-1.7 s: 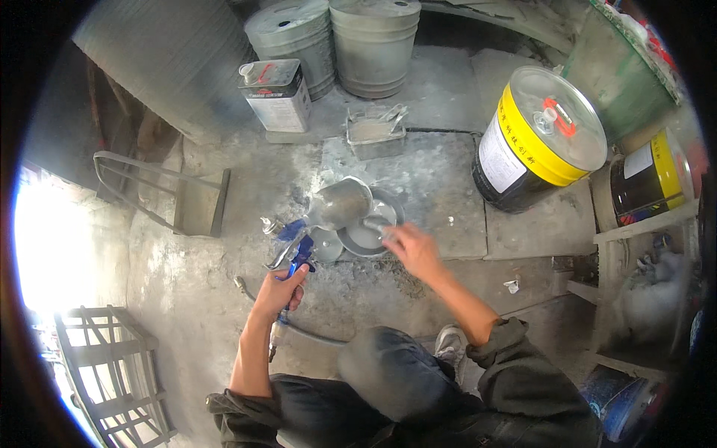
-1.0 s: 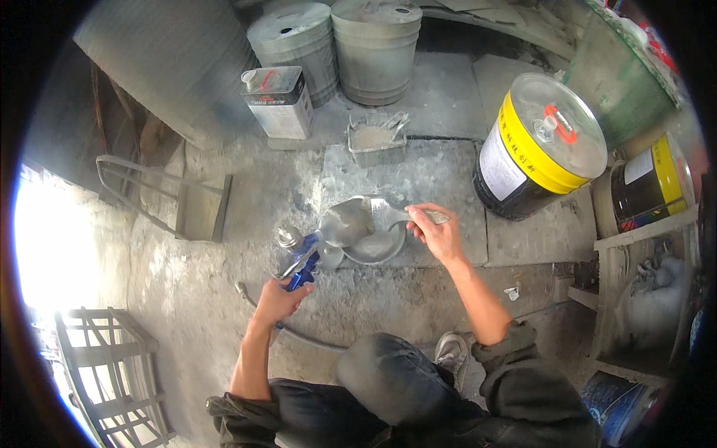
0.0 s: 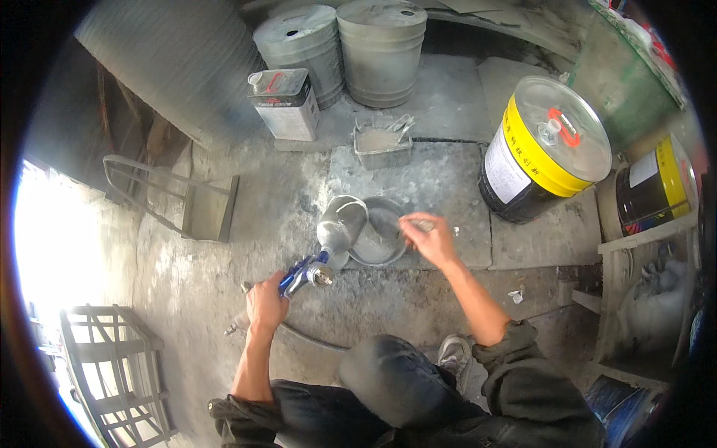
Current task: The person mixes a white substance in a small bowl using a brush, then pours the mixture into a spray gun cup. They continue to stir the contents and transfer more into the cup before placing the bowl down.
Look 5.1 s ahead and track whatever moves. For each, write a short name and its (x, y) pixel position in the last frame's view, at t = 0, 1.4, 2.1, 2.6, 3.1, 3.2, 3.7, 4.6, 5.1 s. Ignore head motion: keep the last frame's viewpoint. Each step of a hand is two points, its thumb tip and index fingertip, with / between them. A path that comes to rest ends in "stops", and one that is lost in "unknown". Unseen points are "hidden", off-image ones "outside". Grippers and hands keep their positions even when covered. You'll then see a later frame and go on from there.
blue spray gun with grey cup: (319, 260) (329, 264) (325, 262) (321, 260) (320, 270) (317, 271) (306, 262) (292, 251) (312, 279)
grey paintbrush: (398, 226) (397, 206) (395, 234) (398, 230) (389, 199) (396, 202) (389, 236) (397, 209) (391, 229)
left hand: (280, 295)/(285, 281) (277, 286)/(283, 271) (280, 284)/(282, 271) (278, 284)/(279, 271) (268, 282)/(275, 273) (268, 282)/(274, 273) (271, 290)/(273, 279) (278, 289)/(272, 284) (264, 298)/(271, 286)
right hand: (402, 224)/(399, 222) (398, 213)/(395, 214) (402, 232)/(397, 233) (400, 232)/(401, 229) (396, 191)/(395, 196) (401, 190)/(399, 195) (396, 230)/(396, 231) (406, 201)/(403, 207) (387, 232)/(390, 230)

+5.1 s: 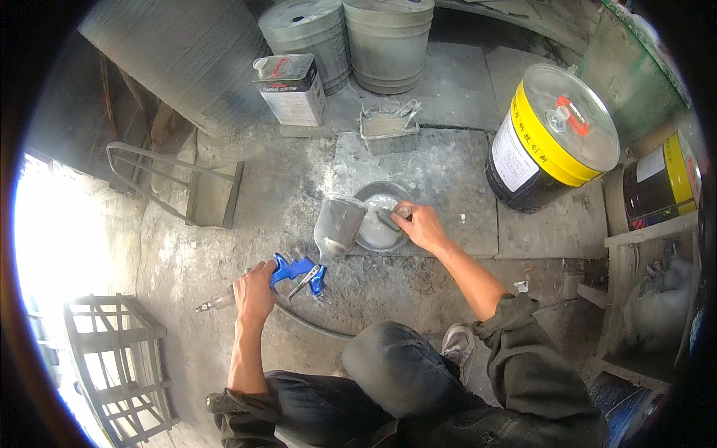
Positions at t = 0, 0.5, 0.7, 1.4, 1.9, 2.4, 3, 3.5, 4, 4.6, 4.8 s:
blue spray gun with grey cup: (314, 267) (313, 262) (312, 262) (307, 267) (309, 264) (309, 263) (313, 263) (299, 244) (291, 241) (298, 226) (314, 246)
grey paintbrush: (393, 216) (401, 194) (395, 186) (392, 177) (394, 190) (398, 217) (401, 201) (397, 218) (399, 193) (397, 216) (390, 223)
left hand: (265, 285)/(272, 273) (265, 282)/(272, 270) (266, 284)/(272, 271) (264, 282)/(268, 271) (262, 278)/(270, 268) (260, 278)/(268, 268) (285, 289)/(287, 276) (286, 282)/(283, 279) (280, 273)/(280, 283) (291, 283)/(287, 276) (300, 298)/(297, 280)
right hand: (390, 219)/(393, 217) (410, 178)/(407, 185) (417, 175)/(410, 181) (410, 175)/(402, 177) (409, 178)/(405, 183) (401, 210)/(402, 215) (417, 185)/(412, 190) (401, 214)/(403, 214) (418, 176)/(411, 187) (401, 210)/(405, 215) (389, 227)/(395, 224)

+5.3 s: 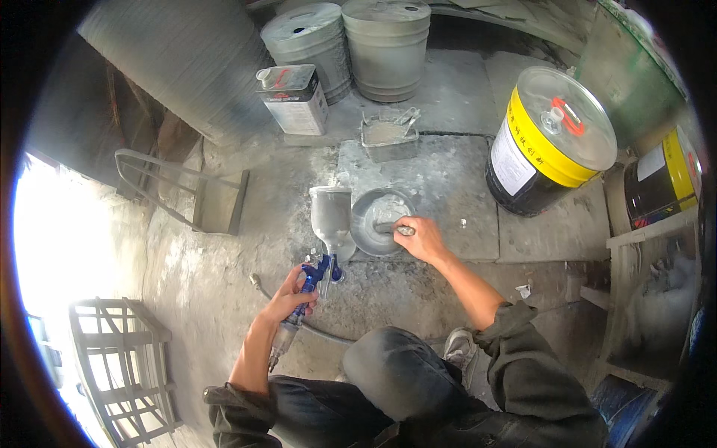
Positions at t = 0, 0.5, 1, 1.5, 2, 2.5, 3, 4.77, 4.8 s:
blue spray gun with grey cup: (327, 260) (324, 270) (323, 268) (311, 257) (299, 243) (312, 242) (303, 240) (309, 253) (307, 253)
grey paintbrush: (391, 228) (382, 204) (393, 210) (385, 208) (400, 224) (392, 186) (399, 214) (386, 222) (384, 224)
left hand: (318, 299)/(314, 269) (310, 313)/(311, 275) (308, 311)/(310, 271) (297, 300)/(305, 261) (287, 292)/(299, 254) (290, 289)/(310, 255) (288, 290)/(303, 253) (298, 285)/(287, 285) (296, 285)/(285, 285)
right hand: (397, 231)/(398, 225) (402, 198)/(397, 200) (408, 206)/(406, 208) (400, 200)/(397, 208) (401, 219)/(403, 223) (405, 173)/(401, 183) (413, 192)/(411, 202) (406, 214)/(397, 213) (406, 216)/(398, 214)

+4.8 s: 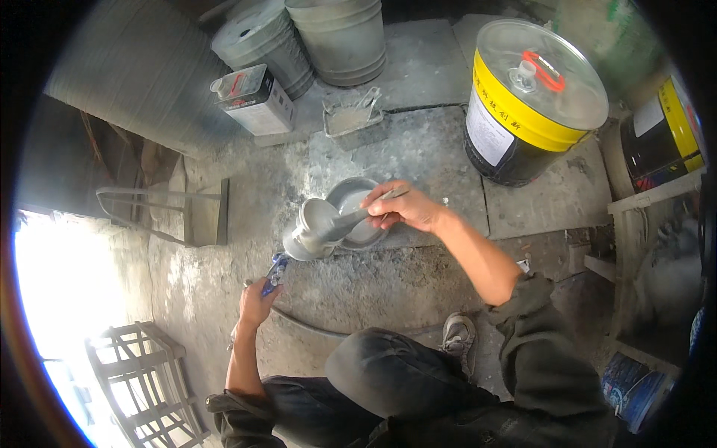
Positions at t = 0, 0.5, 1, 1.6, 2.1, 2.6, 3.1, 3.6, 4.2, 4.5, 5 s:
blue spray gun with grey cup: (288, 255) (287, 258) (289, 256) (296, 248) (295, 253) (292, 248) (292, 244) (279, 244) (281, 245) (293, 241) (282, 252)
grey paintbrush: (351, 218) (370, 214) (366, 218) (364, 226) (361, 236) (366, 227) (370, 219) (374, 213) (367, 211) (361, 220) (350, 237)
left hand: (281, 289)/(271, 290) (276, 292)/(267, 289) (279, 287)/(271, 285) (286, 279)/(273, 282) (270, 288)/(267, 281) (278, 277)/(267, 280) (283, 270)/(269, 275) (271, 275)/(260, 277) (270, 276)/(259, 278) (282, 272)/(270, 275) (267, 278)/(260, 281)
right hand: (372, 207)/(364, 206) (376, 224)/(374, 212) (383, 225)/(380, 219) (339, 224)/(343, 221) (373, 231)/(369, 228) (350, 232)/(356, 232) (355, 224)/(364, 225) (388, 221)/(392, 223) (384, 214)/(383, 211) (343, 221)/(347, 218) (361, 221)/(358, 220)

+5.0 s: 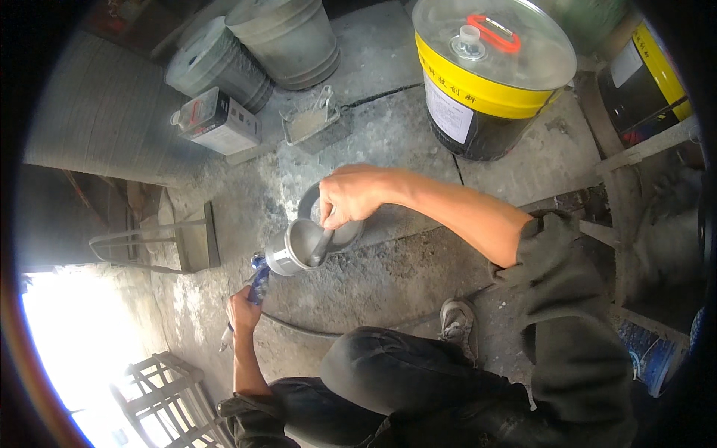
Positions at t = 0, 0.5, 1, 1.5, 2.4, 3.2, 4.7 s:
blue spray gun with grey cup: (270, 263) (274, 261) (268, 257) (271, 256) (246, 250) (250, 230) (238, 239)
grey paintbrush: (323, 243) (322, 240) (322, 236) (322, 233) hidden (332, 215) (300, 138)
small metal bowl: (334, 222) (334, 222) (334, 222) (334, 222) (334, 222) (324, 214) (293, 134)
left hand: (260, 291)/(254, 295) (266, 288)/(259, 293) (266, 284)/(258, 291) (261, 286)/(256, 289) (240, 280)/(233, 272) (264, 268)/(261, 271) (254, 270)/(254, 274)
right hand: (330, 226)/(328, 225) (314, 244)/(328, 239) (308, 224)/(326, 224) (326, 218)/(330, 221) (360, 207)/(367, 197) (371, 198)/(377, 196) (360, 106)/(368, 95)

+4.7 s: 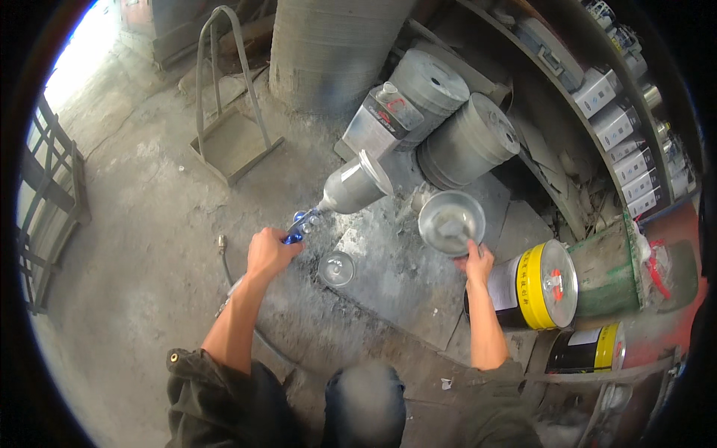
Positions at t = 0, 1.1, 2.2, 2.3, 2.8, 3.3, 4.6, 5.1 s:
blue spray gun with grey cup: (317, 212) (329, 334) (314, 351) (312, 352) (311, 354) (310, 354) (299, 342) (260, 355)
grey paintbrush: (456, 232) (431, 266) stops
small metal bowl: (451, 223) (420, 268) stops
black and yellow drum with red handle: (527, 287) (518, 286) (452, 333) (452, 332) (448, 332) (448, 332) (530, 297) (517, 294)
left hand: (302, 247)/(289, 246) (319, 346)/(306, 341) (297, 375)/(286, 369) (295, 377)/(284, 370) (293, 380)/(284, 372) (292, 380)/(282, 372) (283, 366)/(274, 364) (258, 378)/(248, 382)
right hand: (468, 242)/(472, 239) (555, 271)/(553, 275) (405, 338)/(396, 350) (394, 340)/(386, 353) (385, 343)/(376, 355) (384, 342)/(376, 354) (577, 269)/(575, 268) (338, 292)/(347, 249)

